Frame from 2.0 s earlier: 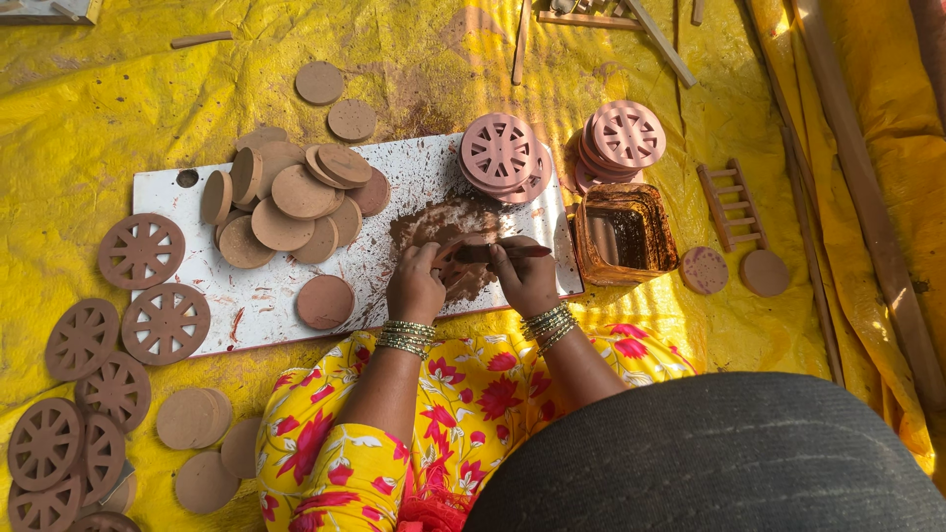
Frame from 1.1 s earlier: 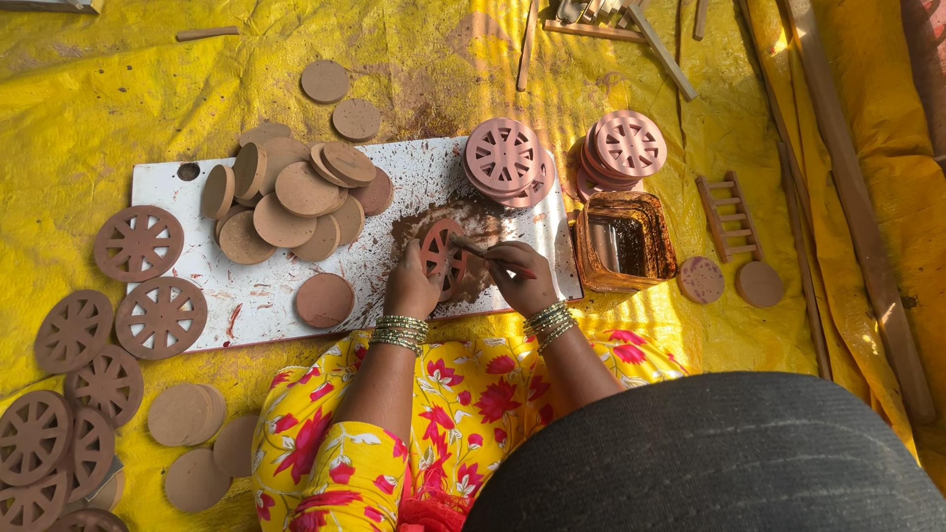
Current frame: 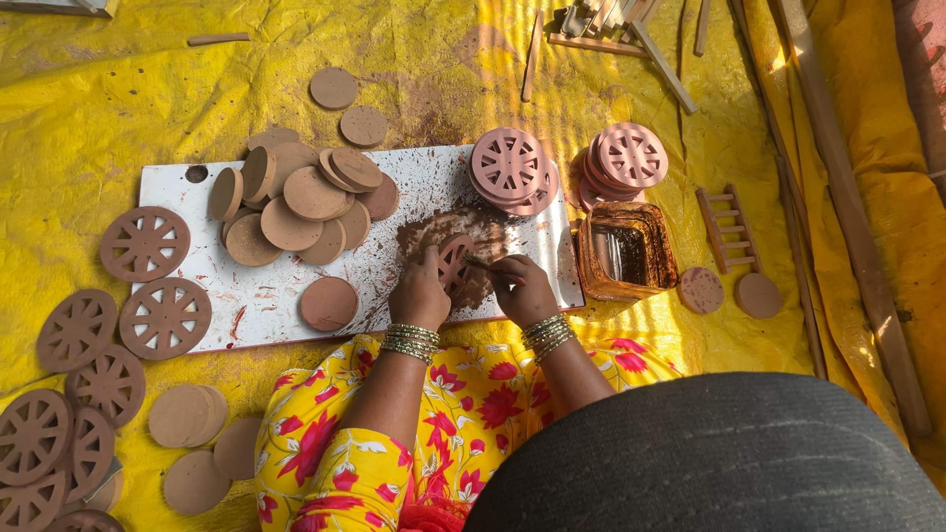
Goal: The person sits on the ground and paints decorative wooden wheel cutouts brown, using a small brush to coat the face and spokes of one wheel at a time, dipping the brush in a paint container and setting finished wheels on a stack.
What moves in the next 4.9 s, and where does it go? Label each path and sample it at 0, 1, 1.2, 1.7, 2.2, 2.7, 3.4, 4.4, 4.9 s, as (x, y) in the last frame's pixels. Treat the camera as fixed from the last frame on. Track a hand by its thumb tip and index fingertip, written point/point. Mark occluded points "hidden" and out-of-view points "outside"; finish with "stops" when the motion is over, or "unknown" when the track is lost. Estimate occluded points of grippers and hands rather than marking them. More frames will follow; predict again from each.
brown spoked wooden wheel: (454, 265) (427, 252) (422, 246) (423, 246) (426, 255) (443, 248) (448, 255) (435, 256) (430, 254)
small red-handled paintbrush: (494, 269) (499, 267) (498, 268) (496, 271) (487, 274) (481, 276) (474, 302) (461, 321) (458, 310)
left hand: (437, 285)/(433, 256) (427, 279)/(390, 245) (413, 268)/(378, 244) (417, 268)/(386, 247) (406, 254)/(392, 246) (442, 270)/(429, 249) (435, 252)/(434, 233) (421, 252)/(420, 235) (410, 247)/(407, 233)
right hand: (492, 277)/(490, 269) (496, 267)/(500, 262) (492, 271)/(496, 264) (491, 273)/(494, 265) (486, 276)/(487, 269) (478, 278)/(481, 271) (469, 312)/(461, 304) (455, 327)/(439, 323) (454, 320)/(445, 314)

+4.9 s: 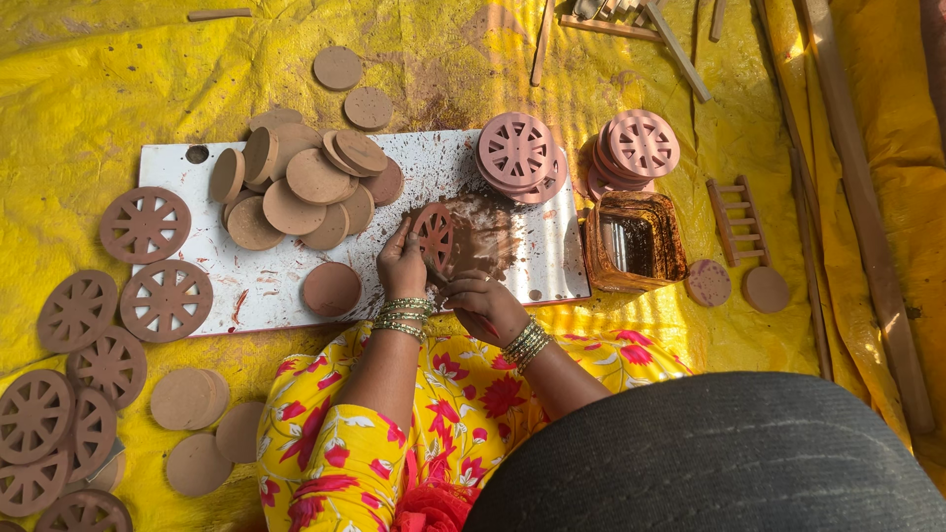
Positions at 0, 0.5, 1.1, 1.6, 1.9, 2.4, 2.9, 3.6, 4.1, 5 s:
right hand: (457, 308)/(448, 302) (459, 305)/(448, 294) (465, 297)/(458, 286) (466, 299)/(459, 289) (463, 298)/(455, 286) (465, 292)/(460, 281) (459, 301)/(450, 292) (470, 303)/(463, 295) (469, 296)/(461, 286) (471, 292)/(469, 279)

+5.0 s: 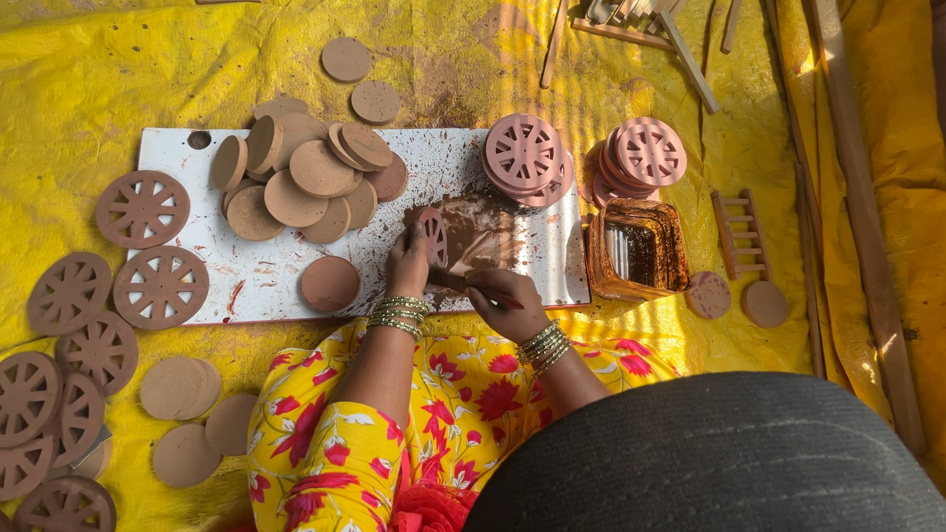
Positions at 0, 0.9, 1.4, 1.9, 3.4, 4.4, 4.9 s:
brown spoked wooden wheel: (432, 241) (413, 250) (411, 254) (415, 256) (418, 241) (440, 244) (437, 242)
small red-handled paintbrush: (473, 288) (459, 290) (453, 291) (453, 293) (465, 289) stops
left hand: (418, 223)/(422, 224) (380, 225)/(393, 235) (375, 229)/(385, 237) (378, 231)/(386, 241) (397, 227)/(402, 232) (425, 230)/(426, 243) (420, 229)/(422, 235)
right hand: (469, 292)/(468, 279) (456, 291)/(457, 282) (448, 294)/(451, 285) (446, 300)/(447, 290) (459, 292)/(462, 286) (466, 292)/(464, 284) (470, 290)/(466, 281)

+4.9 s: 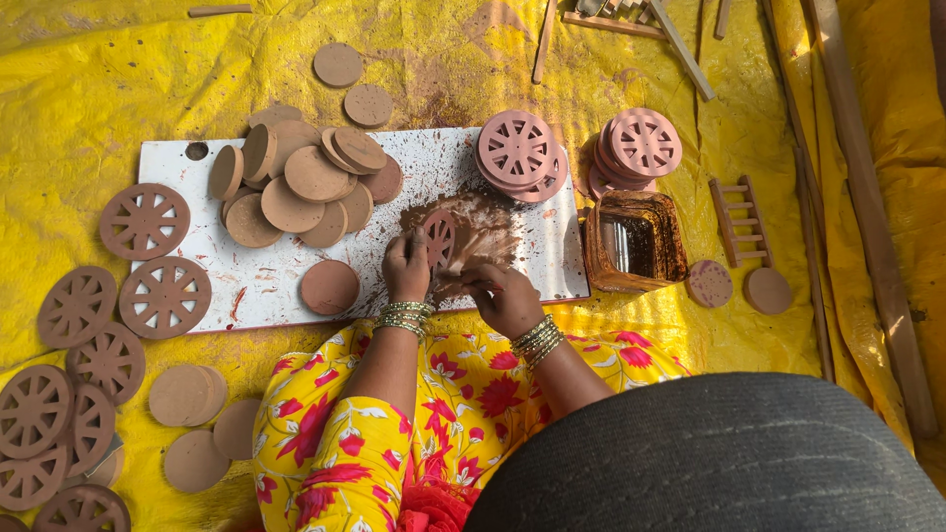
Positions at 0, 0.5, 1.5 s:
right hand: (470, 288)/(467, 280) (469, 285)/(465, 276) (463, 301)/(453, 295)

